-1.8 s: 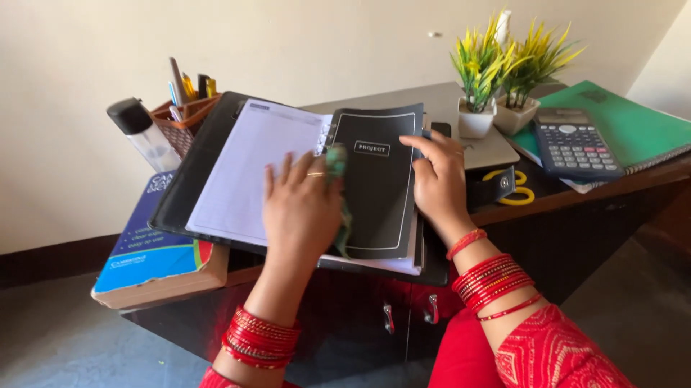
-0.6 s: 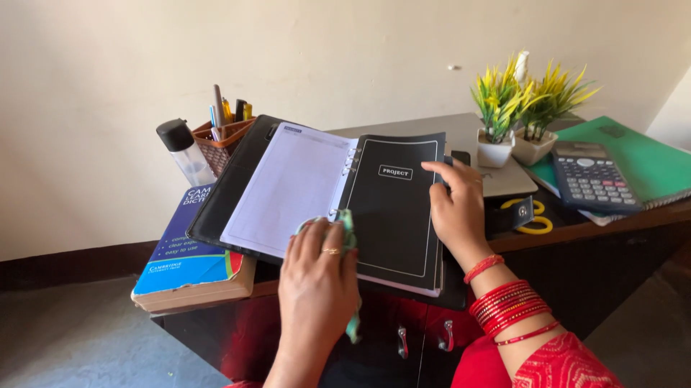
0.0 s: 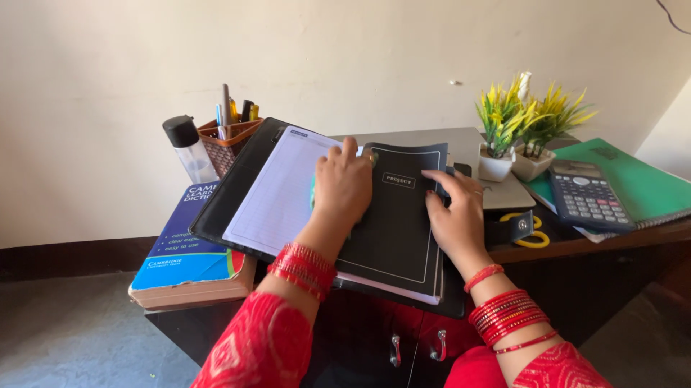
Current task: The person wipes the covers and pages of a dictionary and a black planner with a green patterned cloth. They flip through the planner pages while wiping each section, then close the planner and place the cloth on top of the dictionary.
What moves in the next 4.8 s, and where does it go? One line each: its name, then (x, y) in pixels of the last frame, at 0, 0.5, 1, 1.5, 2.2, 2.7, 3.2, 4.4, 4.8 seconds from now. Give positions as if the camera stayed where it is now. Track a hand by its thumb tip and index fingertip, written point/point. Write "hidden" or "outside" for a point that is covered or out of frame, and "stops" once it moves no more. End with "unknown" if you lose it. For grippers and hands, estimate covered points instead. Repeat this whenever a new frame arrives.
green patterned cloth: (320, 189) (355, 196) (336, 262) (341, 263) (361, 265) (350, 263) (213, 165) (273, 173) (275, 197)
left hand: (369, 165)/(365, 160) (413, 209)/(412, 207) (412, 303)/(408, 269) (366, 244)/(361, 243) (409, 203)/(389, 200) (388, 215)/(377, 218) (229, 135)/(222, 131) (273, 174)/(269, 168) (269, 201)/(276, 192)
right hand: (431, 197)/(426, 174) (432, 197)/(432, 165) (439, 196)/(434, 168) (462, 182)/(456, 155) (420, 188)/(428, 164) (416, 190)/(425, 168) (420, 186)/(423, 168) (411, 197)/(415, 177) (415, 196)/(416, 180)

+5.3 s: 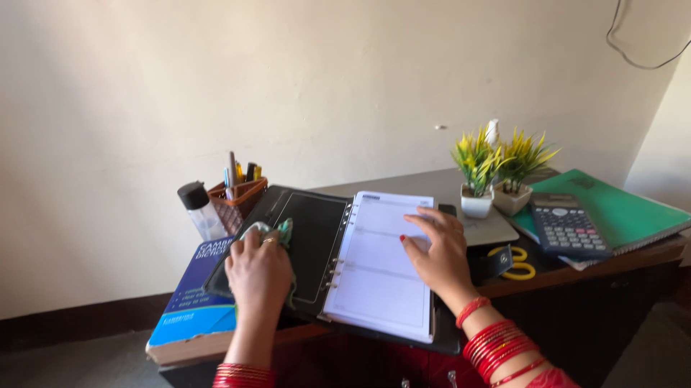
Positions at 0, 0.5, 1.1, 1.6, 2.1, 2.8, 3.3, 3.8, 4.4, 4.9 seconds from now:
green patterned cloth: (273, 237) (265, 236) (263, 244) (260, 259) (273, 262) (293, 331) (361, 256) (376, 251) (392, 288) (335, 252)
left hand: (279, 251)/(276, 238) (275, 249)/(277, 235) (261, 258)/(259, 251) (264, 280)/(264, 267) (272, 277)/(269, 257) (278, 320)/(292, 319) (355, 248)/(368, 239) (404, 220)/(399, 217) (391, 312)/(399, 296) (336, 276)/(339, 245)
right hand: (405, 240)/(407, 219) (360, 238)/(370, 202) (359, 240)/(372, 215) (360, 239)/(374, 217) (361, 239)/(374, 219) (359, 239)/(372, 219) (389, 211)/(377, 206) (395, 215)/(380, 198) (409, 215)/(399, 200) (410, 214)/(398, 206)

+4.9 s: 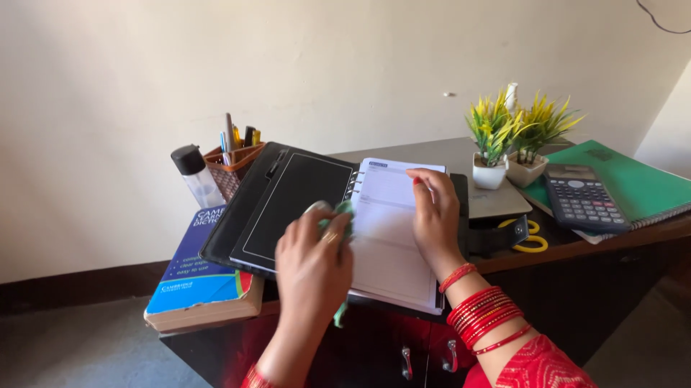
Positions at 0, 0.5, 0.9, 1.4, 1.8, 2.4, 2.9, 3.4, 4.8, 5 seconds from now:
green patterned cloth: (341, 221) (395, 298) (334, 363) (356, 338) (372, 319) (247, 271) (403, 290) (386, 306) (394, 249) (393, 249)
left hand: (343, 246)/(345, 214) (408, 275)/(406, 272) (350, 289)/(350, 274) (419, 306)/(412, 287) (393, 279)/(390, 280) (248, 243)/(229, 240) (415, 318)/(399, 310) (404, 261)/(388, 275) (403, 208)/(399, 207) (405, 208)/(400, 207)
right hand: (421, 183)/(408, 175) (429, 183)/(410, 184) (443, 188)/(425, 187) (462, 193)/(445, 185) (485, 195)/(457, 179) (446, 192)/(439, 208) (439, 199)/(432, 203) (423, 208)/(413, 190) (410, 209)/(408, 187) (409, 209)/(409, 189)

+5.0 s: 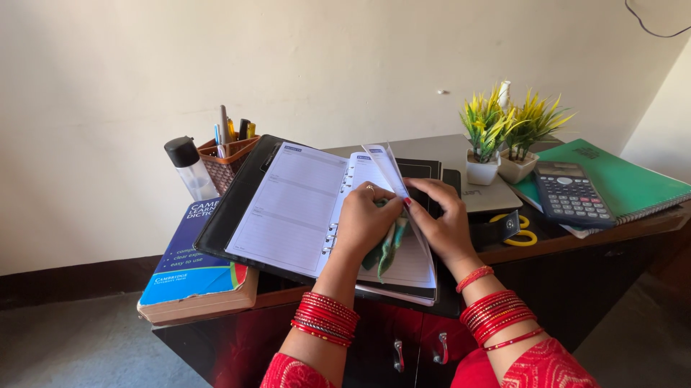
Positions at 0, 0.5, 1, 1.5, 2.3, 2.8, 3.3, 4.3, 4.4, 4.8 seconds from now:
left hand: (402, 200)/(397, 199) (392, 205)/(369, 174) (408, 189)/(402, 195) stops
right hand: (406, 200)/(406, 181) (421, 194)/(421, 178) (410, 194)/(407, 179) (412, 197)/(406, 180) (412, 199)/(407, 182) (412, 199)/(407, 182) (415, 198)/(408, 181) (423, 196)/(417, 177) (417, 199)/(412, 177) (415, 199)/(414, 177)

